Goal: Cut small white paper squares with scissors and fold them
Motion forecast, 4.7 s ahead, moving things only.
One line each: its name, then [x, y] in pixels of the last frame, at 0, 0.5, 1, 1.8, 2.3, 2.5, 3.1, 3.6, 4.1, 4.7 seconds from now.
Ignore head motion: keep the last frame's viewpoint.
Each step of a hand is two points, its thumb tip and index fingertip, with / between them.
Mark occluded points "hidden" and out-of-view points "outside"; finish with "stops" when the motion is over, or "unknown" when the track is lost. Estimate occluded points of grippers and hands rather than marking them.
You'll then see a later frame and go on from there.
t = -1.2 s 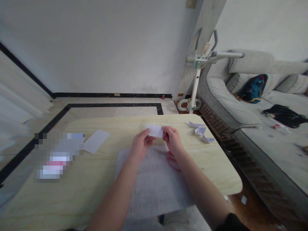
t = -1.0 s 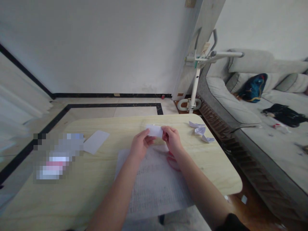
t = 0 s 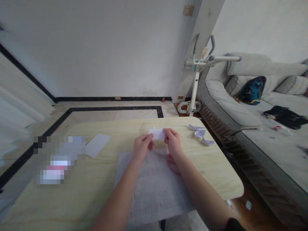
small white paper square: [157, 133] [154, 132] [155, 132] [150, 130] [155, 130] [152, 130] [155, 133] [155, 134] [153, 134] [155, 133]
left hand: [154, 134]/[154, 141] [150, 132]/[150, 140] [149, 132]/[149, 136] [149, 131]/[148, 132] [152, 133]/[152, 131] [151, 133]/[152, 133] [152, 133]/[151, 131] [152, 134]/[153, 135] [150, 133]/[149, 132] [154, 135]/[153, 131]
right hand: [165, 129]/[165, 134] [161, 130]/[160, 133] [163, 131]/[164, 134] [158, 133]/[159, 132] [157, 134]/[157, 134] [156, 135]/[156, 134] [156, 135]/[156, 134] [156, 135]/[156, 137] [154, 138]/[154, 130] [159, 133]/[161, 134]

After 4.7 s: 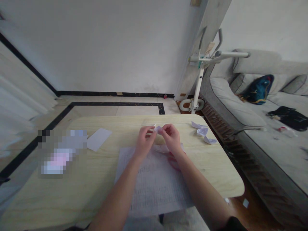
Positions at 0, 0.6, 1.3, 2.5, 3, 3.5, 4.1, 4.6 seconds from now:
left hand: [156, 132]/[155, 127] [156, 131]/[157, 134] [155, 133]/[157, 133] [153, 129]/[153, 127] [155, 131]/[157, 130] stops
right hand: [161, 129]/[163, 130] [161, 132]/[161, 131] [160, 132]/[161, 134] [158, 137]/[155, 127] [158, 130]/[157, 131] [158, 131]/[158, 132] [158, 131]/[158, 133] [158, 132]/[159, 131]

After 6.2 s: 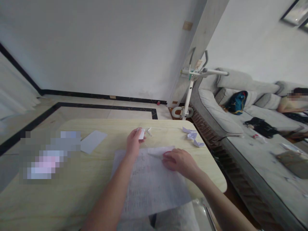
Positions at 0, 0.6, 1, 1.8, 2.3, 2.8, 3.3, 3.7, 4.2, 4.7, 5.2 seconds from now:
small white paper square: [141, 134] [141, 133] [145, 132] [152, 137] [149, 133] [147, 133] [148, 133] [148, 136] stops
red-handled scissors: [166, 158] [172, 133] stops
left hand: [143, 130]/[143, 130] [142, 130]/[142, 129] [148, 134]/[145, 128] [151, 139]/[155, 131] [150, 134]/[152, 132] [149, 132]/[149, 133] [148, 132]/[149, 132] [148, 132]/[149, 134] [148, 132]/[149, 135] [148, 133]/[149, 134] [148, 132]/[148, 131]
right hand: [167, 161]/[165, 157] [173, 134]/[176, 135] [153, 130]/[151, 132] [155, 134]/[153, 135] [154, 132]/[152, 132] [151, 133]/[150, 133] stops

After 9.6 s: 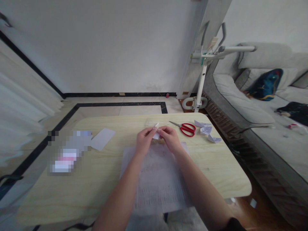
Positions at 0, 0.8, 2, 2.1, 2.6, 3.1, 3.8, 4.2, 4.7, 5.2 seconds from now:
left hand: [156, 129]/[157, 129] [155, 129]/[156, 129] [153, 128]/[154, 130] [154, 129]/[155, 132] [155, 130]/[155, 137] [158, 132]/[156, 139] [155, 130]/[156, 135] [156, 130]/[157, 133] [160, 131]/[161, 132] [156, 130]/[157, 131]
right hand: [158, 130]/[158, 132] [158, 130]/[157, 131] [156, 131]/[158, 138] [157, 131]/[159, 138] [158, 130]/[159, 138] [160, 129]/[161, 136] stops

